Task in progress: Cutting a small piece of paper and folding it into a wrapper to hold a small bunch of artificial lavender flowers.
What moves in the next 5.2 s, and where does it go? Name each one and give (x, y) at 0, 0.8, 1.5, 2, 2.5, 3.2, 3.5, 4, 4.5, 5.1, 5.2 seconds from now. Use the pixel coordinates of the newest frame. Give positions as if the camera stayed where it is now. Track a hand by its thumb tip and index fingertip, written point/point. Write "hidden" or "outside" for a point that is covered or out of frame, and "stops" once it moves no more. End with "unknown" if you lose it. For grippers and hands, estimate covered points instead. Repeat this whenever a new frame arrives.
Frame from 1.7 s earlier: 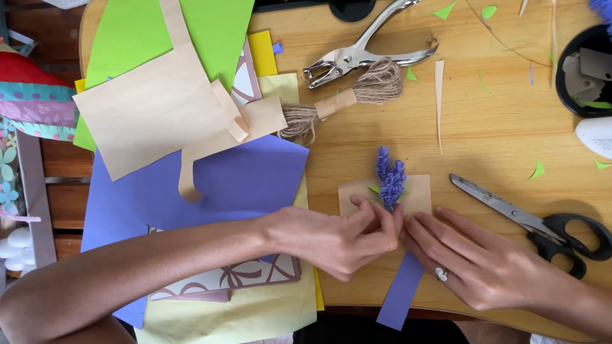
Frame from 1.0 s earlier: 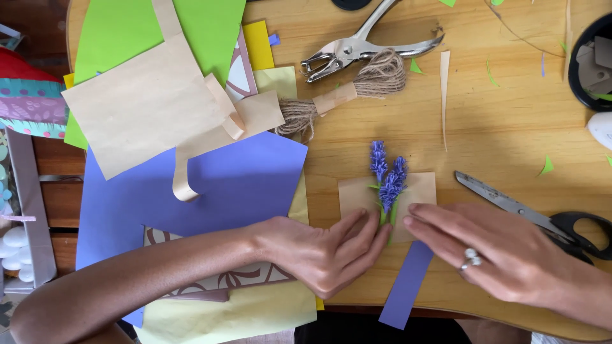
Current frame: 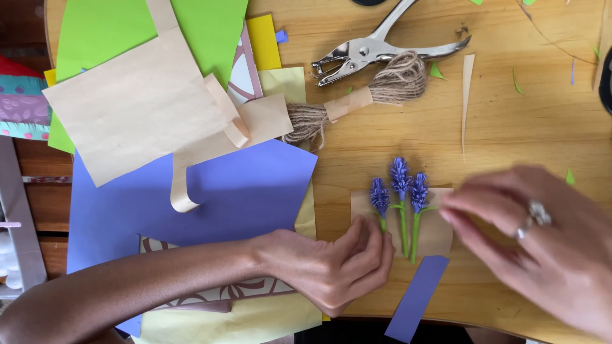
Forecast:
bunch of artificial lavender flowers: (401, 201) (401, 195) (411, 202) (410, 203) (409, 195) (413, 197) (409, 196) (405, 195) (401, 191) (409, 192) (407, 193)
left hand: (376, 252)/(385, 238) (384, 254)/(395, 234) (380, 252)/(400, 240) (378, 243)/(404, 238) (373, 233)/(404, 226) (386, 247)/(410, 235) (382, 250)/(409, 233) (385, 252)/(405, 232) (379, 246)/(394, 233) (381, 260)/(390, 236) (379, 260)/(388, 237)
right hand: (447, 216)/(447, 190) (428, 233)/(426, 221) (444, 172)/(408, 170) (424, 174)/(405, 176) (447, 220)/(448, 199) (417, 232)/(424, 229) (419, 233)/(421, 232) (420, 239)/(407, 221) (425, 238)/(400, 220) (414, 245)/(407, 227) (418, 244)/(409, 228)

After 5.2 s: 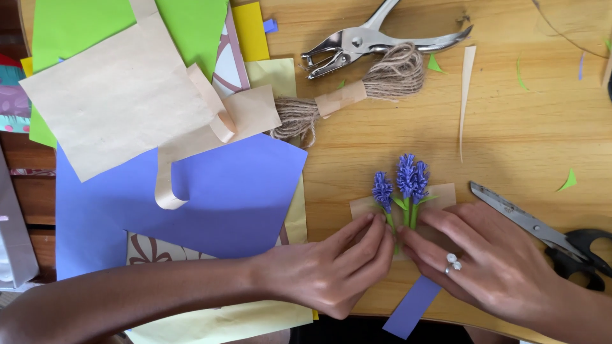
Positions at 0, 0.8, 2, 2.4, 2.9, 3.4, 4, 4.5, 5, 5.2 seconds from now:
bunch of artificial lavender flowers: (404, 194) (407, 198) (419, 198) (420, 198) stops
small beige wrapper paper: (404, 223) (404, 223) (404, 223) (419, 223) stops
left hand: (371, 265)/(382, 239) (376, 263)/(394, 237) (385, 255)/(405, 232) (387, 253)/(423, 234) (388, 252)/(424, 232) (388, 254)/(425, 237) (388, 255)/(428, 241) (387, 253)/(430, 238) stops
right hand: (414, 246)/(405, 230) (434, 263)/(415, 235) (459, 296)/(429, 248) (451, 293)/(430, 247) (502, 289)/(460, 247) (497, 273)/(460, 238) (491, 268)/(463, 245) (477, 243)/(452, 231) (469, 259)/(443, 234) (476, 263)/(450, 236)

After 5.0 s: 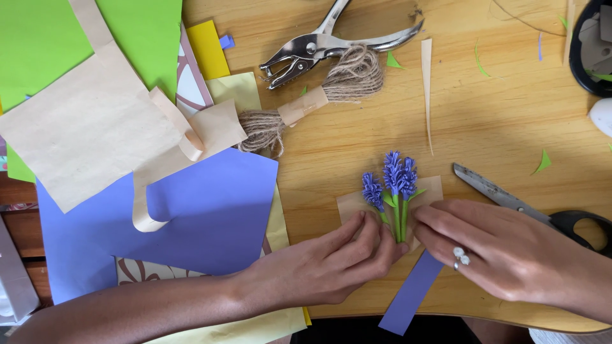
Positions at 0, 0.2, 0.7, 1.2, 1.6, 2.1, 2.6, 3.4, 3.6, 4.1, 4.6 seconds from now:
right hand: (442, 250)/(417, 227) (452, 253)/(423, 228) (476, 284)/(427, 241) (454, 246)/(431, 223) (452, 257)/(419, 231) (447, 260)/(427, 227) (443, 257)/(426, 239) (435, 236)/(430, 227) (460, 227)/(430, 229) (439, 242)/(422, 230) (438, 240)/(422, 230)

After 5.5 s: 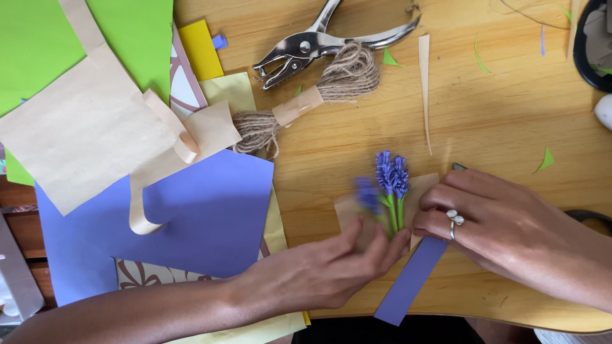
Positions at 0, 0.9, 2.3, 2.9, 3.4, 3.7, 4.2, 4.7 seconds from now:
small beige wrapper paper: (388, 216) (388, 214) (385, 215) (384, 213) (378, 214) (376, 214) stops
left hand: (363, 258)/(406, 234) (358, 259)/(408, 244) (358, 253)/(409, 241) (361, 249)/(395, 236) (347, 256)/(390, 234) (353, 259)/(399, 238) (352, 260)/(393, 244) (344, 261)/(375, 243)
right hand: (430, 226)/(416, 224) (432, 237)/(415, 219) (440, 218)/(416, 206) (459, 241)/(426, 219) (438, 240)/(422, 219) (437, 258)/(410, 233) (427, 251)/(400, 232) (436, 253)/(396, 236)

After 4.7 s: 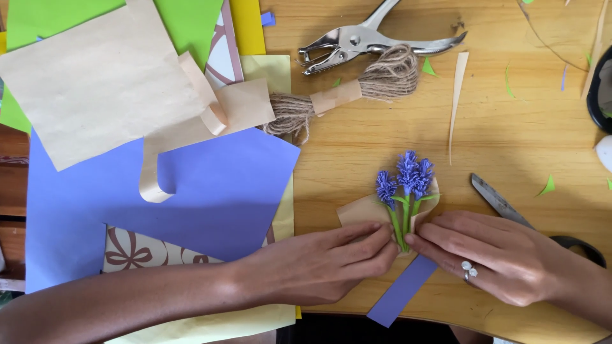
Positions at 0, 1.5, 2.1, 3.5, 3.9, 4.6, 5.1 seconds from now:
small beige wrapper paper: (392, 217) (393, 218) (393, 218) (399, 226) (405, 218) (393, 216) (386, 223)
left hand: (359, 259)/(392, 245) (388, 254)/(409, 240) (378, 252)/(404, 237) (370, 234)/(381, 209) (390, 231)/(384, 222) (377, 207)/(377, 225) (351, 263)/(349, 256)
right hand: (451, 262)/(414, 242) (448, 259)/(412, 237) (433, 260)/(408, 237) (440, 263)/(409, 240) (440, 260)/(409, 241) (439, 259)/(400, 246) (429, 258)/(399, 239)

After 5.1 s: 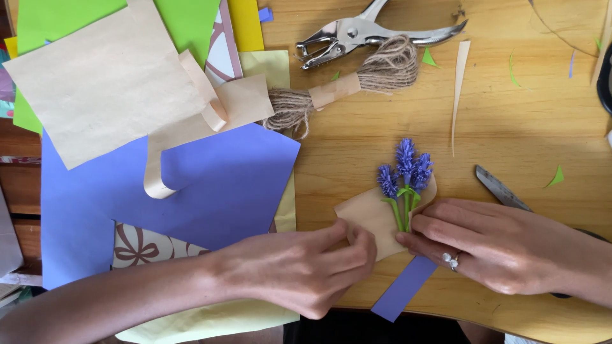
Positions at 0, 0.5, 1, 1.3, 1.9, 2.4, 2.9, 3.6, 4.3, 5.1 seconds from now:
small beige wrapper paper: (387, 217) (387, 218) (386, 215) (386, 215) (391, 215) (385, 213) (386, 213) (393, 209) (413, 200) (400, 213)
left hand: (351, 257)/(350, 250) (370, 256)/(360, 253) (371, 249)/(369, 248) (375, 250)/(369, 243) (390, 242)/(385, 240) (370, 256)/(372, 233) (372, 252)/(377, 230) (381, 245)/(377, 238) (415, 252)/(397, 248) (379, 255)/(398, 230)
right hand: (431, 252)/(400, 233) (433, 253)/(399, 235) (436, 253)/(399, 235) (437, 251)/(398, 234) (431, 251)/(402, 234) (425, 250)/(404, 235) (421, 250)/(425, 242) (435, 253)/(407, 237) (438, 254)/(421, 239) (429, 264)/(412, 244)

